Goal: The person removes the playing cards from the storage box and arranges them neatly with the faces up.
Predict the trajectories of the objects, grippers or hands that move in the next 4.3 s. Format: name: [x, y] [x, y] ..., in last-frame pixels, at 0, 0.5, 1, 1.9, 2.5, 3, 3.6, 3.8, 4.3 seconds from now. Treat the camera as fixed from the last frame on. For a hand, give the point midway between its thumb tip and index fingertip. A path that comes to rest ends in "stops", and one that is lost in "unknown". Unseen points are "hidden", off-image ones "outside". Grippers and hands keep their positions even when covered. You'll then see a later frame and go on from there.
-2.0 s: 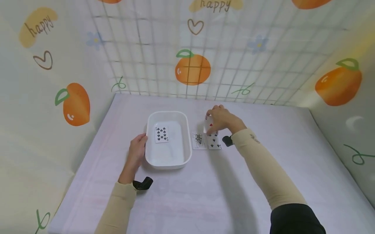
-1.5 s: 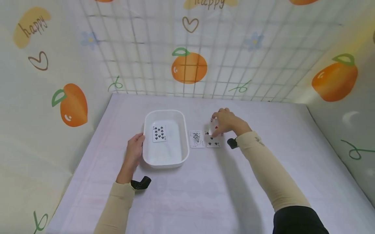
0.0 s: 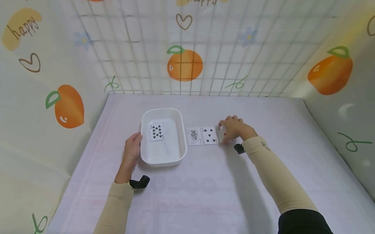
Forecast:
right hand: [232, 134] [230, 134] [230, 134] [218, 119] [205, 114] [195, 115] [182, 117] [178, 117] [170, 120]

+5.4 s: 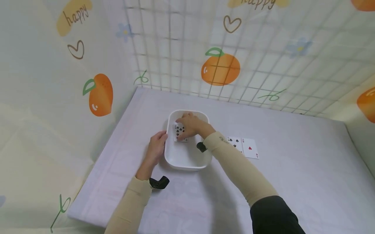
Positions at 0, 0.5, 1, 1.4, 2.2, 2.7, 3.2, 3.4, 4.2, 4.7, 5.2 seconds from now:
ten of spades card: [180, 132] [181, 133] [181, 133] [181, 132] [183, 131] [189, 128] [202, 126] [207, 126] [230, 128] [247, 132] [258, 136]
right hand: [189, 130] [188, 132] [188, 132] [188, 132] [192, 130] [199, 128] [212, 127] [218, 127] [239, 131] [257, 134] [266, 138]

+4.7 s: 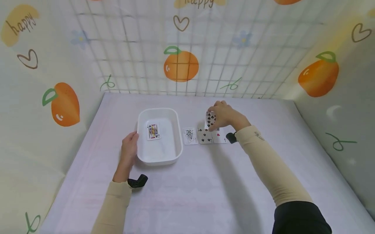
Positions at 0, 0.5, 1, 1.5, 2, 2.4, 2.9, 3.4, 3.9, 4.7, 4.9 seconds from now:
ten of spades card: [211, 120] [221, 122] [227, 126] [229, 129] [231, 132] stops
right hand: [219, 121] [228, 123] [235, 127] [237, 129] [238, 132] [238, 133] [234, 124] [224, 118] [217, 116] [205, 113] [200, 113]

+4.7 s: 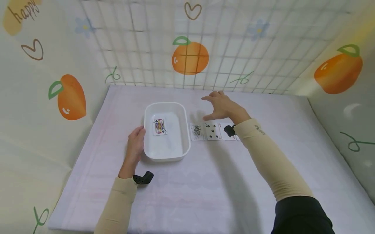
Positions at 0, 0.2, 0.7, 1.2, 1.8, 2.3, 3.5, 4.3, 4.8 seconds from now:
right hand: [214, 109] [210, 109] [196, 111] [185, 114] [172, 118] [166, 121] [166, 125] [167, 125] [168, 122]

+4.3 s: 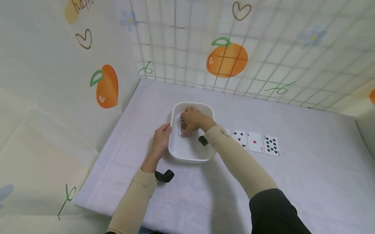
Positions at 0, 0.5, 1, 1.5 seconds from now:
king of spades card: [185, 125] [186, 123] [190, 120] [198, 118]
right hand: [193, 126] [195, 123] [199, 121] [208, 120]

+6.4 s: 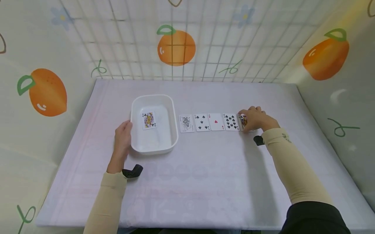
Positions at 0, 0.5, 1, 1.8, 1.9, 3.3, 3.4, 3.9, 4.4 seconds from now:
right hand: [250, 122] [249, 117] [237, 109] [212, 104] [210, 104] [167, 104] [165, 105] [161, 107] [155, 110]

